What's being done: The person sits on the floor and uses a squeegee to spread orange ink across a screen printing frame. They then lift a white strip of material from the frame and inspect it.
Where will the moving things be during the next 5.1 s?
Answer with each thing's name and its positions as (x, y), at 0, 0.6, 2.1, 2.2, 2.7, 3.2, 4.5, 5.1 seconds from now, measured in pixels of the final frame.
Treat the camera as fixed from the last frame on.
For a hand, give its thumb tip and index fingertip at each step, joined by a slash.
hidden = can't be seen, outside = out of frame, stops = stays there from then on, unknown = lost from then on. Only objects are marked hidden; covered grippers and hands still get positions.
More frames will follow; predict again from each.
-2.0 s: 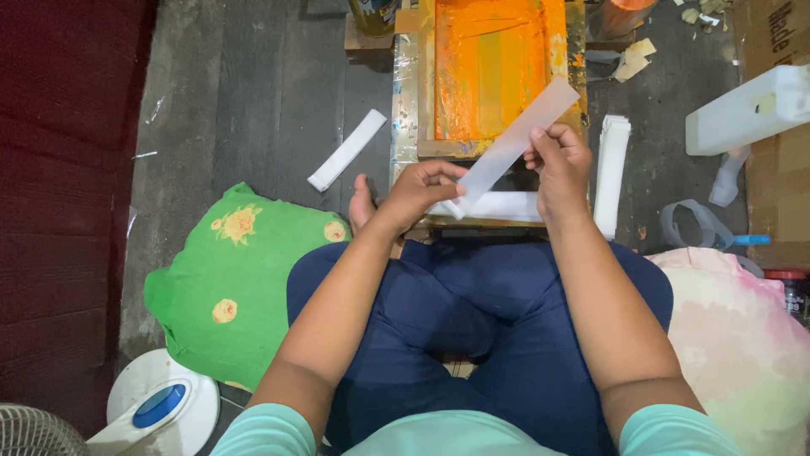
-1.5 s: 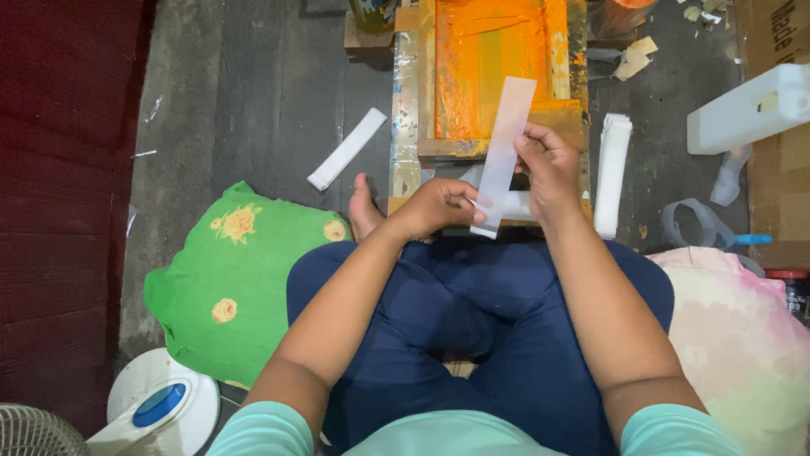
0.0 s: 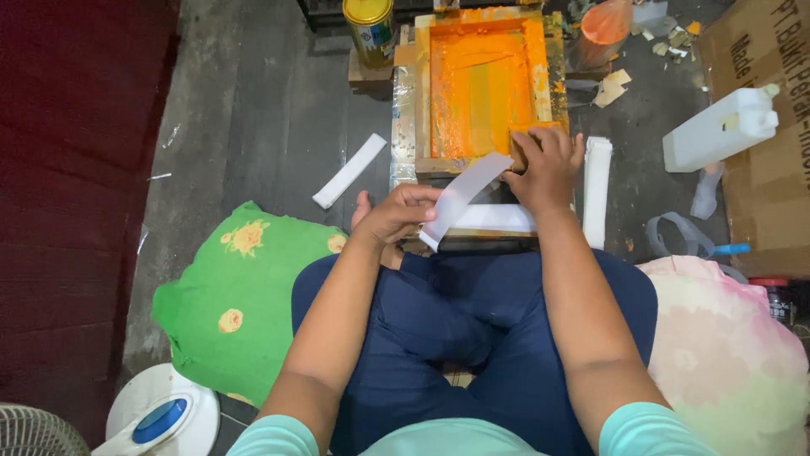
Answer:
translucent white strip: (462, 193) (461, 197) (496, 168) (495, 167) (475, 151) (485, 148) (478, 149) (478, 150)
wooden screen printing frame with orange ink: (482, 91) (488, 62) (489, 52) stops
wooden squeegee: (537, 133) (561, 79) (564, 61) stops
left hand: (440, 216)/(451, 197) (442, 217)/(453, 198) (488, 205)/(479, 189) (488, 206)/(479, 183) (482, 191)/(467, 182) (494, 202)/(481, 181) stops
right hand: (509, 175)/(515, 135) (516, 121)/(537, 83) stops

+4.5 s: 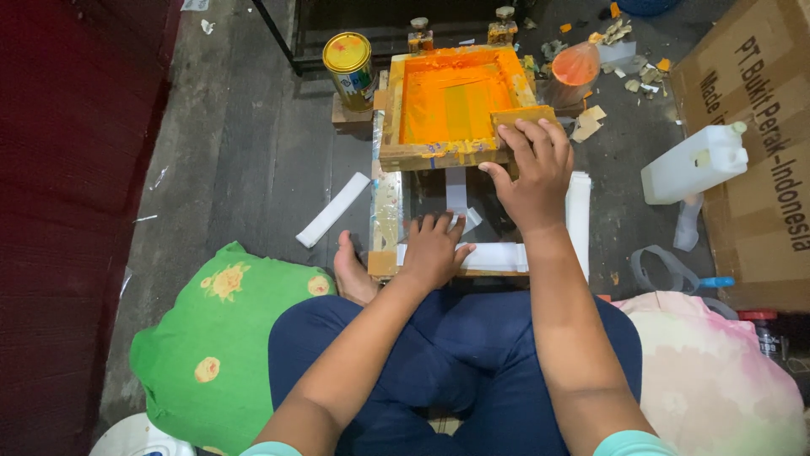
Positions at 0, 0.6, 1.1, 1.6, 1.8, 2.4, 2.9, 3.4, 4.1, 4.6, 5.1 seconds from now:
wooden screen printing frame with orange ink: (454, 106) (454, 107) (454, 107) (455, 106) (455, 107) (455, 109) (456, 114) (456, 132) stops
wooden squeegee: (521, 118) (522, 118) (522, 118) (522, 119) (522, 119) (520, 121) (518, 136) (496, 186) (495, 186) (496, 193) (490, 194)
left hand: (473, 246)/(461, 221) (470, 244)/(462, 223) (469, 242)/(461, 223) (469, 237)/(462, 217) (466, 234)/(462, 213) (454, 218)/(439, 182) (447, 213)/(420, 176) (440, 213)/(411, 183) (444, 220)/(415, 186) (442, 227)/(415, 194) (426, 238)/(405, 209)
right hand: (483, 164)/(502, 130) (485, 163)/(502, 131) (484, 164)/(502, 132) (483, 164)/(502, 132) (484, 163)/(501, 133) (483, 165)/(502, 134) (485, 181)/(503, 144) (476, 215)/(484, 172) (475, 221)/(479, 167) (476, 221)/(482, 171) (494, 210)/(485, 187)

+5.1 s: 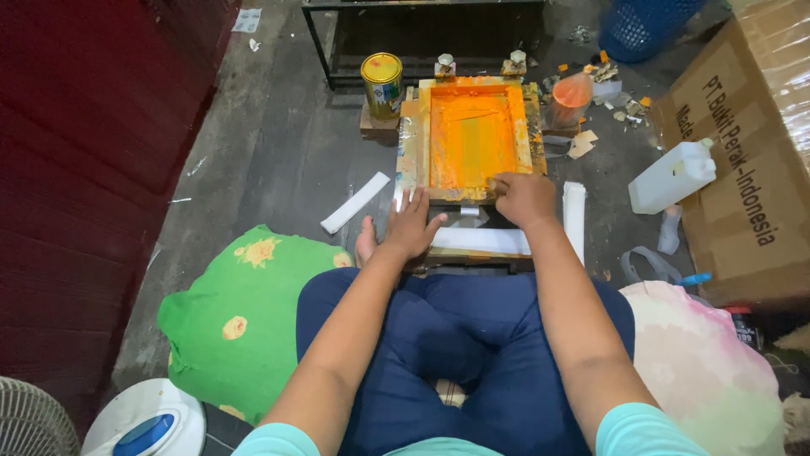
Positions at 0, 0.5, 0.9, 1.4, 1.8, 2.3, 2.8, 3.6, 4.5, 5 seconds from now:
wooden squeegee: (501, 185) (474, 137) (470, 152) (473, 177) (478, 144) (473, 163) (474, 169) (474, 160) (480, 137) (476, 156)
left hand: (447, 214)/(427, 194) (447, 175)/(427, 159) (445, 164)/(426, 147) (442, 205)/(424, 186) (443, 172)/(427, 155) (444, 168)/(427, 155) (443, 194)/(426, 178) (448, 174)/(429, 158) (449, 164)/(432, 148) (446, 178)/(430, 161)
right hand: (505, 198)/(497, 179) (482, 150)/(473, 131) (478, 165)/(466, 149) (487, 183)/(483, 185) (496, 153)/(485, 153) (481, 174)/(470, 155) (487, 174)/(485, 178) (482, 170)/(474, 158) (496, 141)/(482, 132) (485, 168)/(477, 152)

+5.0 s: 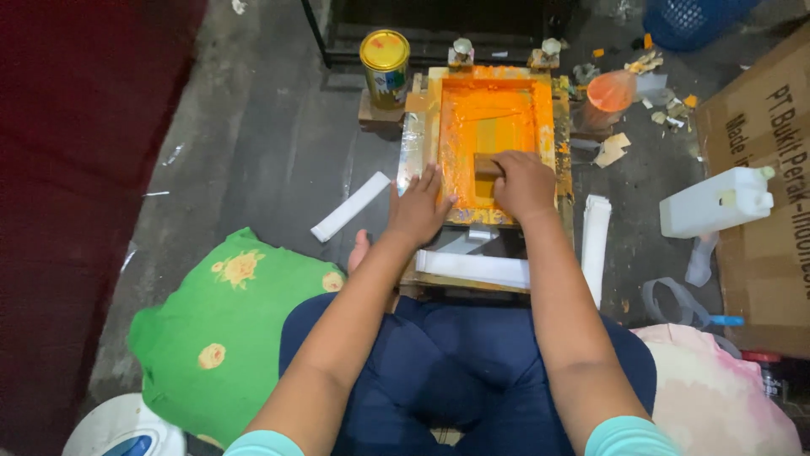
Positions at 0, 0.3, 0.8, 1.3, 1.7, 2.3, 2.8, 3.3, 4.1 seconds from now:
wooden squeegee: (491, 166) (490, 186) (492, 187) (492, 156) (494, 182) (500, 173) (496, 164) (492, 206) (492, 162)
left hand: (456, 195)/(438, 171) (456, 228)/(436, 199) (453, 216)/(437, 192) (454, 182)/(440, 161) (453, 211)/(438, 185) (447, 207)/(434, 184) (449, 186)/(437, 163) (445, 227)/(432, 200) (451, 190)/(435, 168)
right hand: (501, 181)/(493, 161) (499, 197)/(491, 179) (511, 190)/(496, 185) (502, 171)/(494, 152) (506, 193)/(492, 179) (518, 170)/(502, 172) (508, 171)/(496, 164) (503, 214)/(502, 214) (505, 171)/(493, 161)

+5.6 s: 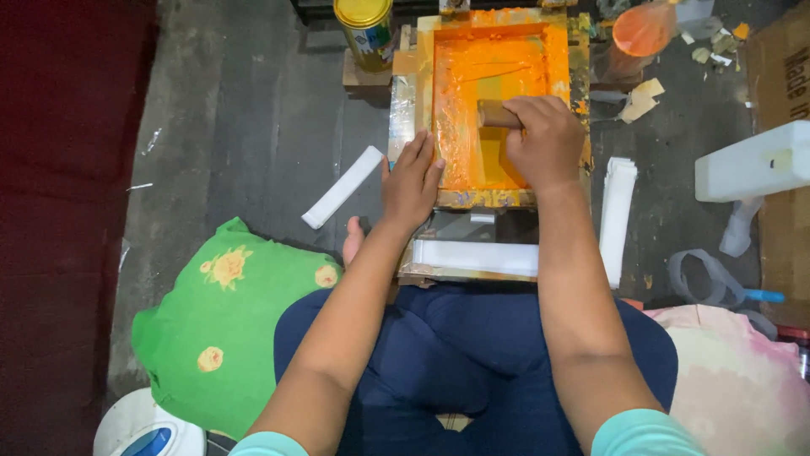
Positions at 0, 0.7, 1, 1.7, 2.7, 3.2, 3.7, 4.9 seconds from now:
wooden squeegee: (500, 115) (490, 173) (493, 187) (490, 132) (492, 148) (488, 148) (492, 180) (493, 182)
left hand: (442, 160)/(431, 136) (440, 207)/(429, 181) (439, 223)/(428, 194) (440, 170)/(430, 146) (444, 192)/(427, 161) (443, 186)/(430, 156) (448, 226)/(425, 186) (442, 222)/(422, 183)
right hand: (524, 124)/(506, 104) (504, 186)/(492, 164) (507, 195)/(499, 186) (506, 148)/(496, 124) (509, 164)/(497, 149) (502, 164)/(491, 141) (508, 189)/(504, 191) (513, 186)/(510, 196)

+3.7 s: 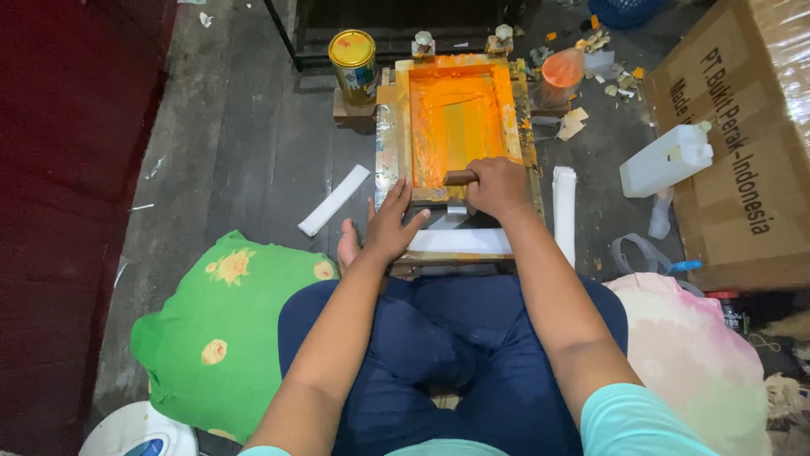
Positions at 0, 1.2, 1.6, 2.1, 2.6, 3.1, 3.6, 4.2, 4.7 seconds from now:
wooden squeegee: (463, 176) (464, 178) (455, 143) (457, 184) (461, 149) (459, 155) (524, 186) (512, 186) (508, 186)
left hand: (431, 210)/(410, 183) (426, 208)/(407, 180) (428, 177)/(409, 153) (424, 203)/(404, 176) (429, 185)/(407, 159) (429, 190)/(404, 161) (428, 229)/(405, 201) (429, 226)/(405, 199) (422, 218)/(404, 196)
right hand: (477, 183)/(473, 185) (480, 181)/(479, 189) (471, 154)/(461, 131) (472, 188)/(459, 179) (476, 157)/(465, 142) (471, 165)/(461, 152) (543, 201)/(529, 182) (521, 203)/(515, 181) (516, 202)/(510, 170)

